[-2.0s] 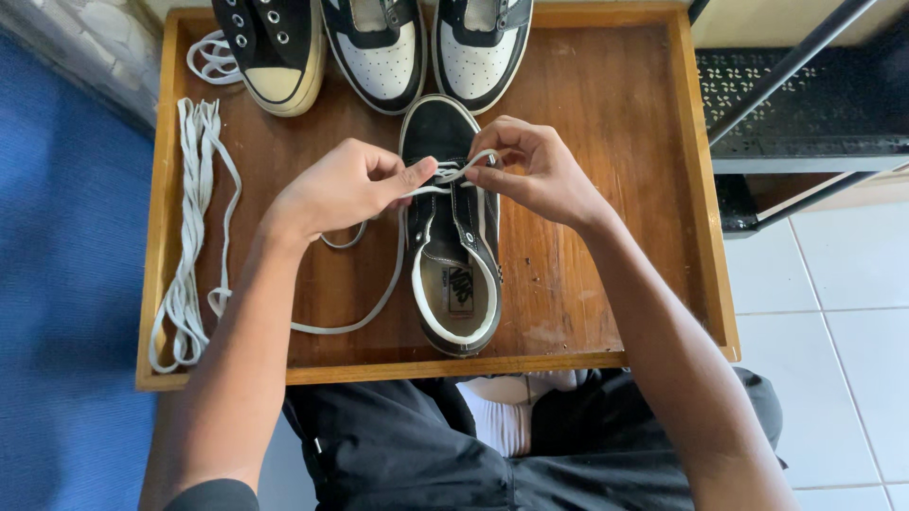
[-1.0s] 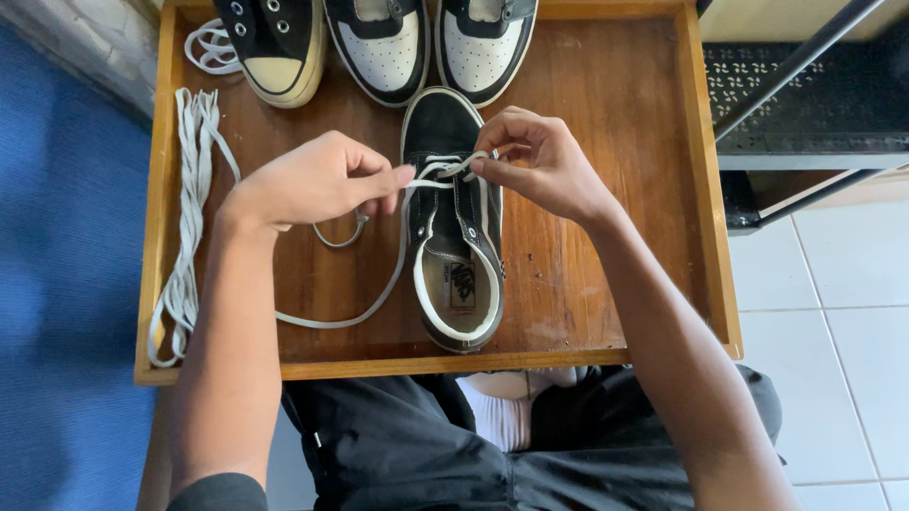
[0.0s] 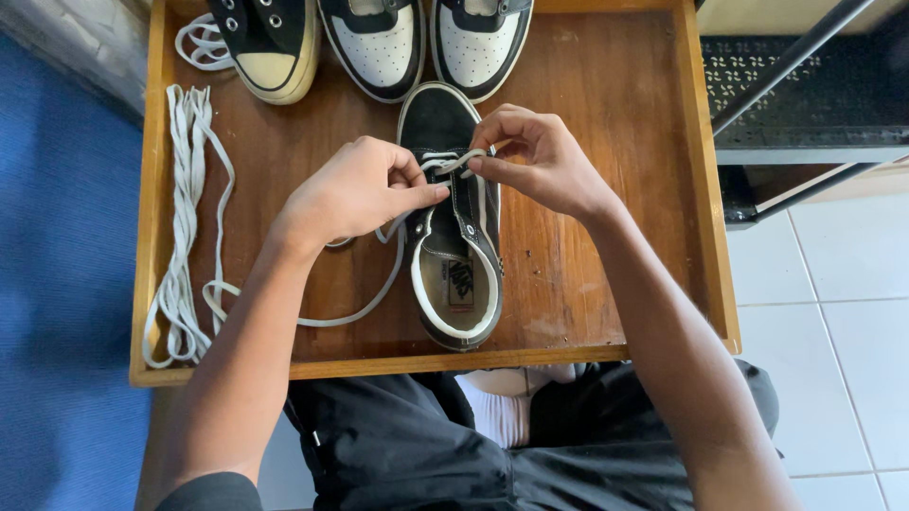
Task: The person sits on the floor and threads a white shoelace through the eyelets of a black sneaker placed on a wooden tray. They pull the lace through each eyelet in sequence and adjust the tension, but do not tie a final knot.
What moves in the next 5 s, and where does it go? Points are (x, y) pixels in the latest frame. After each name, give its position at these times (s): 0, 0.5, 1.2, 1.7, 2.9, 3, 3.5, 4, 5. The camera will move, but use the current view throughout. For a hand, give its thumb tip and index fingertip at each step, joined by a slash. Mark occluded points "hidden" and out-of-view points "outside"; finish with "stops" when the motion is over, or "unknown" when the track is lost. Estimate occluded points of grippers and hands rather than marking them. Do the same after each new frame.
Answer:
left hand: (442, 196)/(414, 203) (431, 186)/(405, 206) (420, 198)/(397, 215) (413, 194)/(387, 219) (372, 190)/(361, 219) (349, 164)/(358, 191) (467, 76)/(500, 44) (396, 217)/(392, 208) (348, 126)/(357, 102)
right hand: (475, 167)/(478, 162) (468, 178)/(475, 169) (466, 183)/(471, 172) (473, 180)/(475, 169) (477, 175)/(471, 160) (471, 173)/(465, 154) (499, 157)/(482, 170) (599, 169)/(600, 135) (438, 124)/(454, 130)

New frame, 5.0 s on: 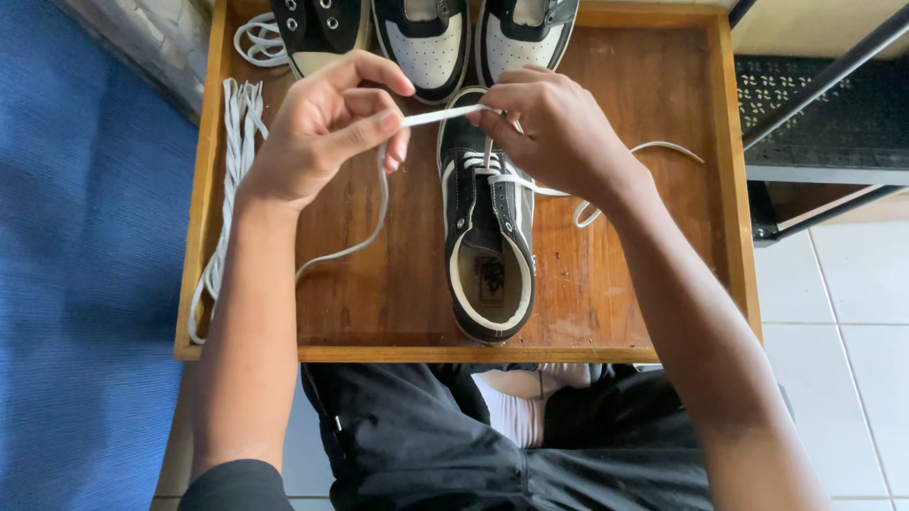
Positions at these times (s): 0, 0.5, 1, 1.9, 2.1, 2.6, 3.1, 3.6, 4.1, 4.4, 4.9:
left hand: (395, 116)/(404, 93) (418, 110)/(412, 92) (431, 126)/(442, 146) (422, 123)/(435, 149) (421, 144)/(440, 151) (446, 144)/(457, 135) (450, 162)/(458, 152) (453, 167)/(457, 159) (456, 177)/(456, 166) (463, 187)/(443, 165) (460, 160)/(431, 149)
right hand: (477, 119)/(492, 126) (443, 127)/(449, 116) (513, 99)/(515, 69) (552, 30)/(552, 35) (592, 24)/(586, 12) (493, 174)/(500, 165) (486, 195)/(483, 179) (476, 186)/(475, 169) (473, 183)/(480, 170) (483, 186)/(492, 180) (536, 192)/(543, 187)

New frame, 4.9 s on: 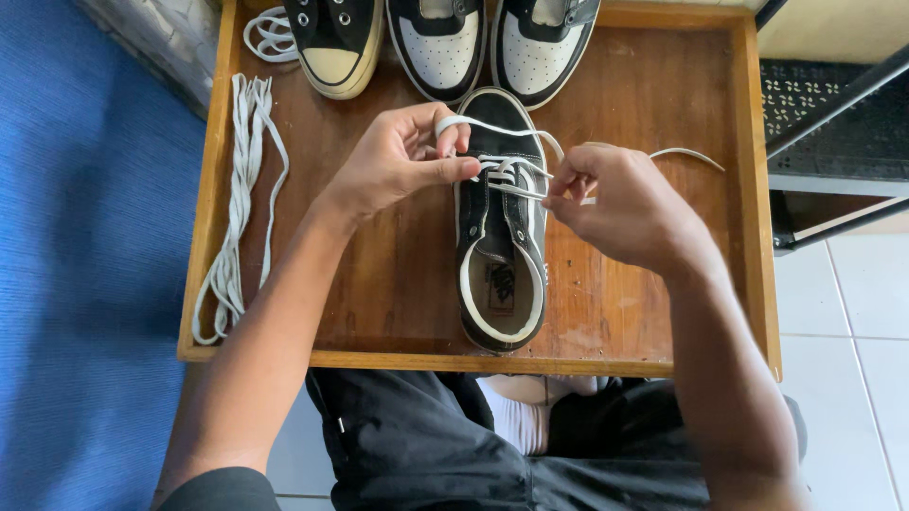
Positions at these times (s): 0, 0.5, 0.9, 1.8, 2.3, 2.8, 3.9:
left hand: (472, 170)/(443, 157) (438, 130)/(412, 130) (429, 125)/(406, 126) (393, 99)/(371, 97) (416, 117)/(397, 111) (421, 129)/(405, 127) (446, 146)/(431, 141)
right hand: (550, 204)/(556, 199) (573, 128)/(572, 130) (547, 148)/(555, 144) (529, 194)/(538, 184) (578, 198)/(576, 197) (524, 190)/(527, 201) (565, 190)/(566, 200)

